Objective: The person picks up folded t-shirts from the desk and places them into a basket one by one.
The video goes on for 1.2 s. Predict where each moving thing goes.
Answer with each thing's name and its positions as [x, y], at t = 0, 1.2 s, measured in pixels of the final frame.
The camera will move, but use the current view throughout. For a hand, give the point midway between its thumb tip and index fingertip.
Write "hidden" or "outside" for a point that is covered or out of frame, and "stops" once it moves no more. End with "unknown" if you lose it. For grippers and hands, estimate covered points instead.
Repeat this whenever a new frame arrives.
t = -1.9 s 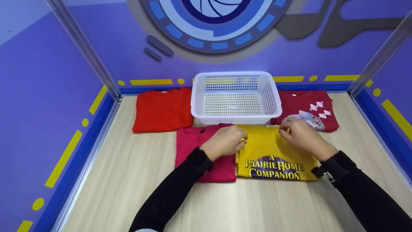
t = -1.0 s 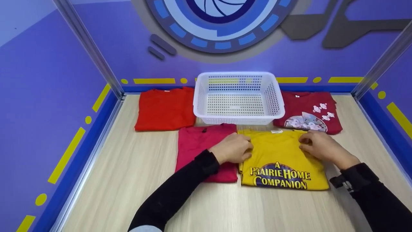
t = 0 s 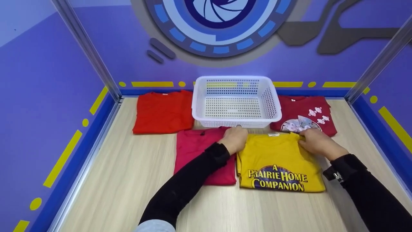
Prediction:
yellow printed t-shirt: [278, 162] [275, 135]
left hand: [244, 143] [245, 122]
right hand: [300, 145] [318, 125]

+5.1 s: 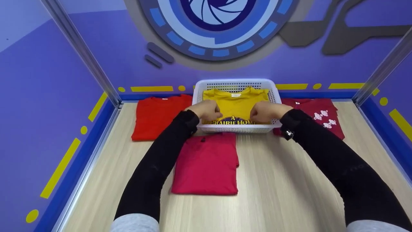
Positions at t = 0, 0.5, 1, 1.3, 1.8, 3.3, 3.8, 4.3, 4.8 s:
plain pink t-shirt: [206, 164] [206, 164] [206, 164] [206, 163] [207, 164] [243, 166] stops
left hand: [222, 120] [227, 121] [219, 134] [195, 145] [188, 151] [220, 153] [216, 146] stops
right hand: [254, 123] [249, 116] [230, 142] [229, 146] [229, 152] [263, 154] [267, 144] stops

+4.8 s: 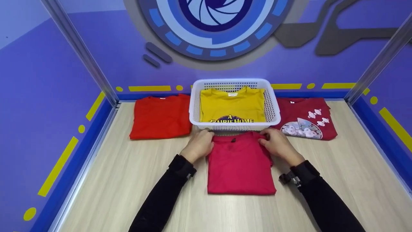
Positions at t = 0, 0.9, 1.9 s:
plain pink t-shirt: [239, 163] [240, 163] [238, 141]
left hand: [215, 143] [217, 140] [214, 123]
right hand: [262, 139] [263, 140] [269, 121]

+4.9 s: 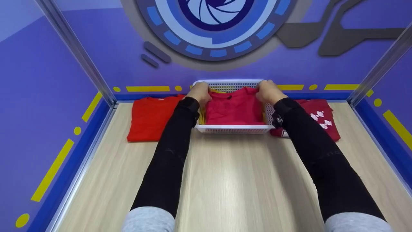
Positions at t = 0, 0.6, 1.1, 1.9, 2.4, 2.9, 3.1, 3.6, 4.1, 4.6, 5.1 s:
dark red t-shirt with floral print: [313, 117] [313, 117] [313, 117] [313, 117] [313, 117] [313, 117] [313, 117] [313, 117] [303, 122] [300, 129] [299, 144]
left hand: [213, 99] [212, 91] [219, 99] [227, 126] [230, 126] [224, 143] [222, 144] [222, 144] [224, 145] [225, 147] [228, 150]
right hand: [259, 95] [260, 91] [255, 100] [249, 128] [244, 123] [250, 146] [257, 145] [284, 135] [304, 117] [303, 126] [304, 138]

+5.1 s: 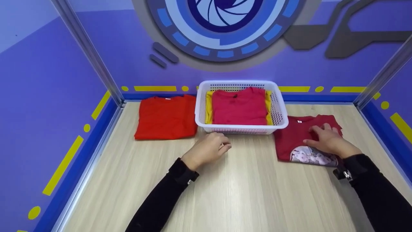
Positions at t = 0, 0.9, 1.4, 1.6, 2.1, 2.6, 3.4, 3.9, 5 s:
dark red t-shirt with floral print: [308, 139] [309, 149] [306, 157] [304, 160] [286, 163] [254, 162] [245, 164] [248, 166] [248, 164]
left hand: [233, 149] [287, 152] [282, 160] [279, 163] [263, 166] [237, 162] [228, 160] [221, 144] [222, 143]
right hand: [310, 139] [317, 142] [313, 150] [310, 153] [294, 155] [266, 153] [256, 156] [269, 143] [275, 142]

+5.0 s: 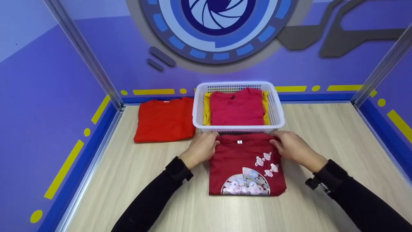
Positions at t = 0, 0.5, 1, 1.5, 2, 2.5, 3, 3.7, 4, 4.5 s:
dark red t-shirt with floral print: [245, 164] [244, 141] [242, 118] [237, 111] stops
left hand: [220, 144] [216, 128] [212, 106] [212, 92] [212, 96] [213, 98] [213, 95] [227, 110] [233, 126] [221, 123]
right hand: [272, 142] [279, 125] [279, 100] [270, 89] [264, 95] [264, 98] [265, 96] [260, 113] [261, 126] [259, 121]

